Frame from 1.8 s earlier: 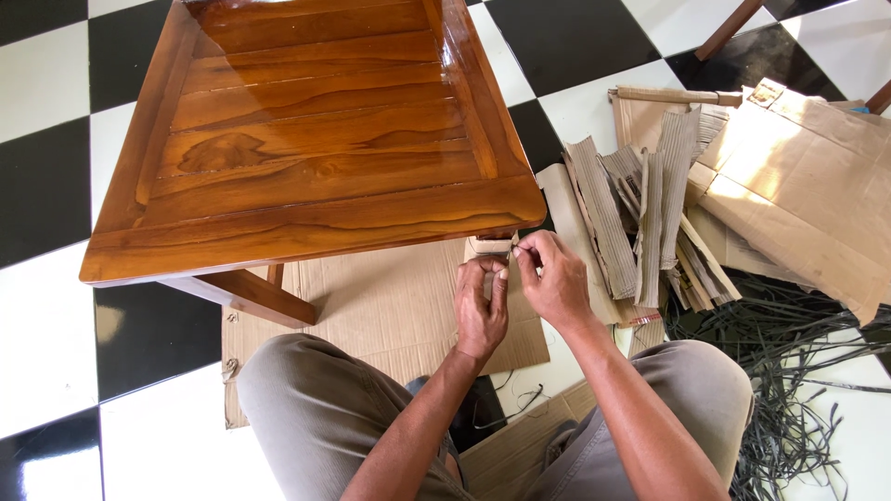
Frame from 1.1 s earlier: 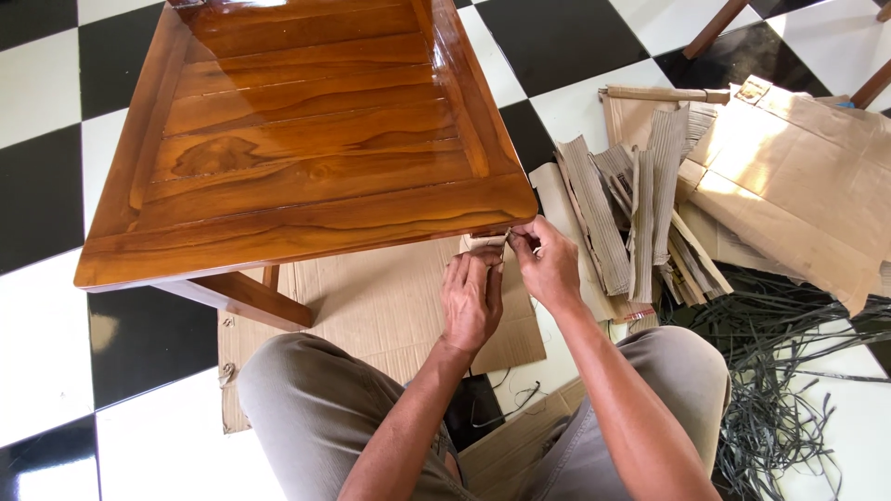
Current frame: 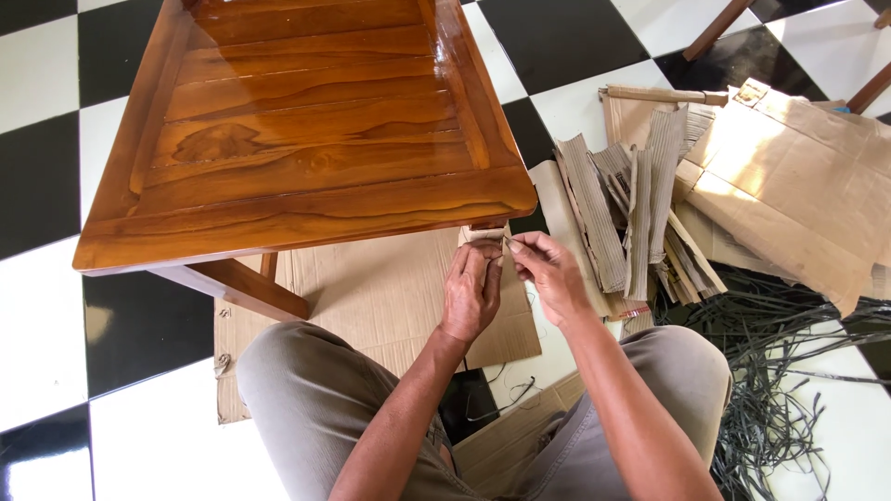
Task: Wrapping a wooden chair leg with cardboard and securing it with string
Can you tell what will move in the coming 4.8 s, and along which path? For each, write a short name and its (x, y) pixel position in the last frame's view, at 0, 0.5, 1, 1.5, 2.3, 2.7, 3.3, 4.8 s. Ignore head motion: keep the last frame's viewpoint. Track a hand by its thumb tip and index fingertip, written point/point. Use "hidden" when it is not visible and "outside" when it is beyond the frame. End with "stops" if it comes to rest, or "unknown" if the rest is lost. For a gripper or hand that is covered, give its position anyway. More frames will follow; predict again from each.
right hand: (511, 248)/(510, 243) (512, 249)/(505, 244) (510, 250)/(508, 249) (512, 249)/(510, 250) (515, 252)/(513, 251) (511, 263)/(507, 257) (522, 250)/(518, 247) (518, 231)/(519, 225)

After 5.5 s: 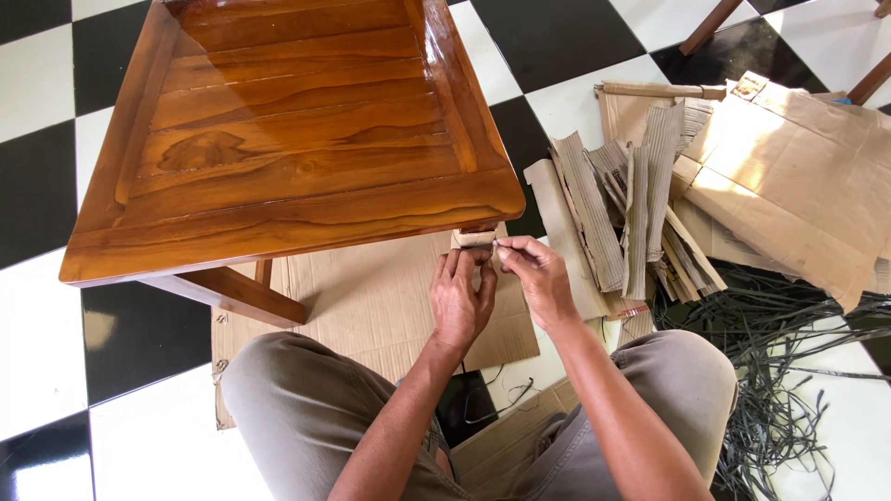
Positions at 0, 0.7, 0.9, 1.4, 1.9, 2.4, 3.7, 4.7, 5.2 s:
left hand: (485, 267)/(487, 263) (487, 257)/(489, 255) (478, 254)/(484, 249) (480, 250)/(492, 247) (483, 249)/(485, 247) (480, 249)/(484, 247) stops

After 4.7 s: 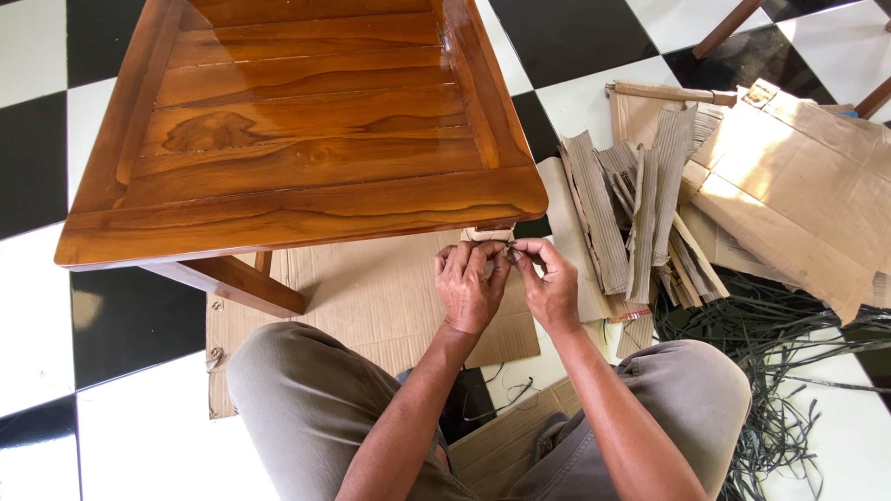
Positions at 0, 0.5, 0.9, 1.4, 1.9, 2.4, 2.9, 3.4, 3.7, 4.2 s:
thin black string: (507, 245) (504, 244) (497, 247) (503, 247) (505, 247) (485, 244) stops
bundle of black strings: (767, 348) (767, 348) (767, 348) (767, 348) (767, 348) (767, 348) (767, 348) (767, 348) (767, 348) (793, 338)
left hand: (500, 249)/(500, 248) (494, 250)/(498, 250) (491, 260)/(497, 256) (506, 253)/(508, 249) (511, 254)/(512, 254) (506, 283)/(507, 286) (521, 368)/(518, 360) (548, 377)/(546, 367) stops
right hand: (515, 252)/(512, 245) (522, 254)/(532, 248) (520, 262)/(530, 255) (518, 264)/(526, 252) (516, 269)/(522, 261) (530, 306)/(526, 298) (557, 352)/(557, 343) (600, 363)/(616, 355) (609, 361)/(616, 355) (666, 358)/(699, 350)

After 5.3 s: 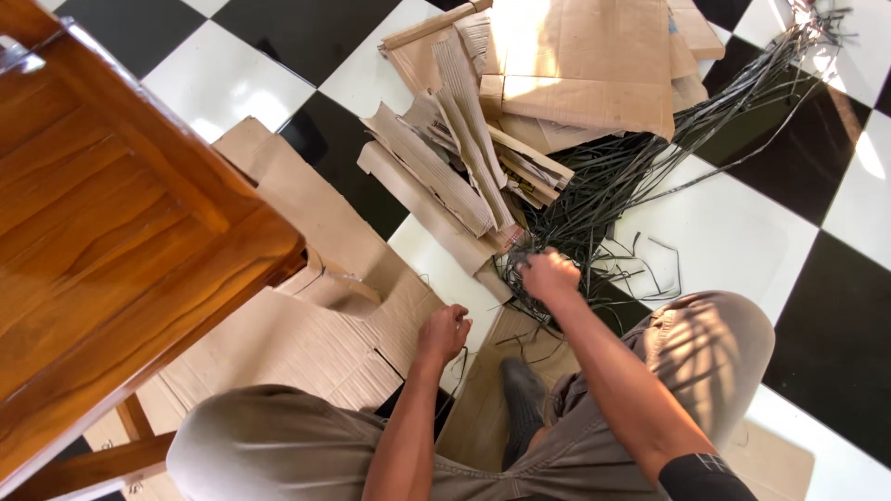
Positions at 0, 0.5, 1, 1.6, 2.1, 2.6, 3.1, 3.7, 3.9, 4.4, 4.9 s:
thin black string: hidden (532, 267) (521, 256) (479, 269) (434, 282) (405, 285) (346, 238) (334, 240) (335, 252) (343, 269) (339, 292)
bundle of black strings: (606, 195) (574, 200) stops
left hand: (464, 323)/(464, 315) (447, 328)/(450, 320) (458, 317)/(458, 303) (468, 293)/(473, 297) (427, 282)/(434, 286) (391, 290)/(392, 294) (282, 296)/(283, 283) (296, 273)/(301, 274) (297, 288)/(300, 287) (317, 302)/(320, 301) (329, 303)/(327, 306)
right hand: (522, 269)/(527, 267) (521, 271)/(519, 272) (499, 244)/(500, 245) (482, 254)/(488, 260) (439, 289)/(436, 287) (416, 282)/(421, 282) (345, 234)/(355, 236) (330, 248)/(327, 250) (334, 259)/(332, 258) (340, 273)/(336, 275) (345, 291)/(344, 291)

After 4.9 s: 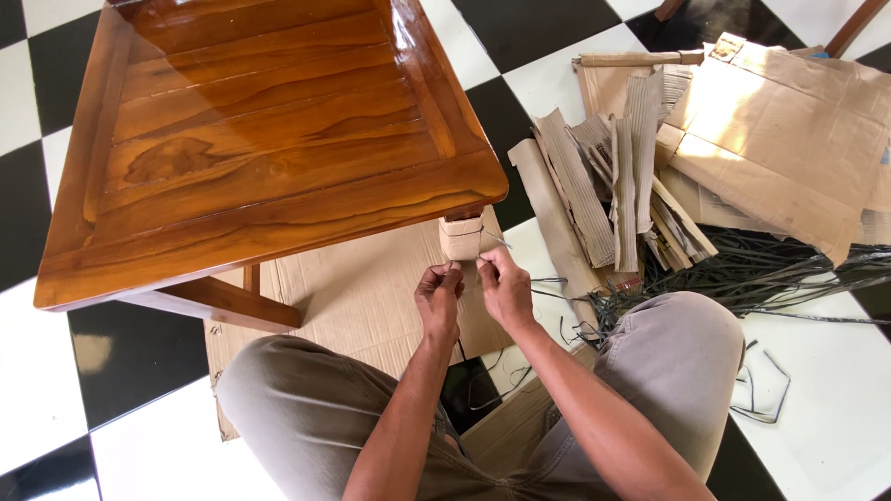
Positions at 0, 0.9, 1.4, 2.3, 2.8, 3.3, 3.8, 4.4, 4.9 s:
thin black string: (472, 260) (482, 278) (489, 281) (487, 270) (475, 266) (478, 259) (471, 255) stops
left hand: (456, 265)/(453, 267) (482, 275)/(476, 277) (490, 279)/(485, 275) (489, 279)/(481, 270) (480, 270)/(481, 275) (474, 266)/(476, 272) (459, 258)/(465, 267) (441, 251)/(440, 254) (434, 242)/(438, 223)
right hand: (481, 263)/(479, 262) (489, 282)/(489, 281) (512, 274)/(503, 269) (497, 270)/(498, 275) (503, 266)/(484, 265) (486, 263)/(483, 263) (482, 258)/(478, 259) stops

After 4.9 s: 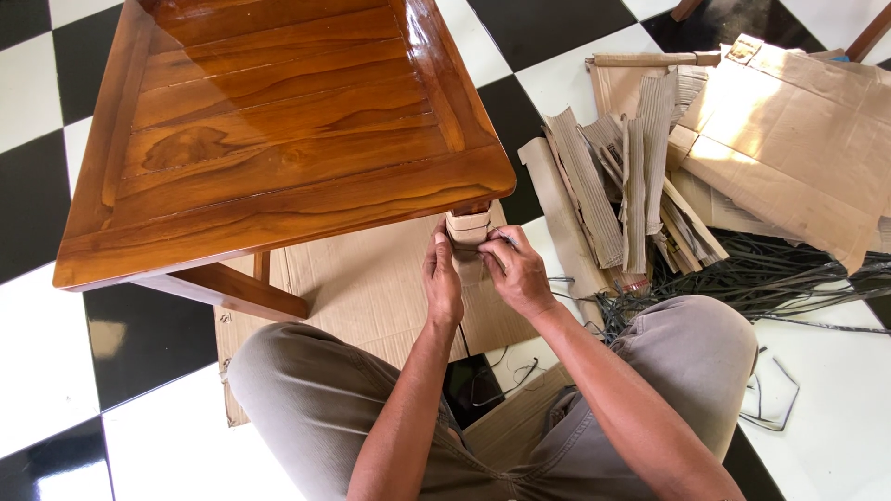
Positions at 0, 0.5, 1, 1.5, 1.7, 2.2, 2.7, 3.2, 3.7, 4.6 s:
left hand: (440, 235)/(444, 217) (467, 257)/(476, 263) (473, 256)/(475, 255) (479, 259)/(474, 248) (486, 264)/(480, 252) (481, 261)/(481, 262) (485, 268)/(485, 271) (482, 273)/(483, 270) (489, 272)/(492, 272) (477, 248)/(481, 241)
right hand: (483, 255)/(482, 254) (491, 256)/(490, 255) (487, 254)/(488, 250) (487, 255)/(485, 257) (490, 257)/(490, 258) (501, 253)/(499, 249) (498, 236)/(501, 235) (501, 239)/(502, 235) (488, 250)/(486, 246) (495, 244)/(489, 242)

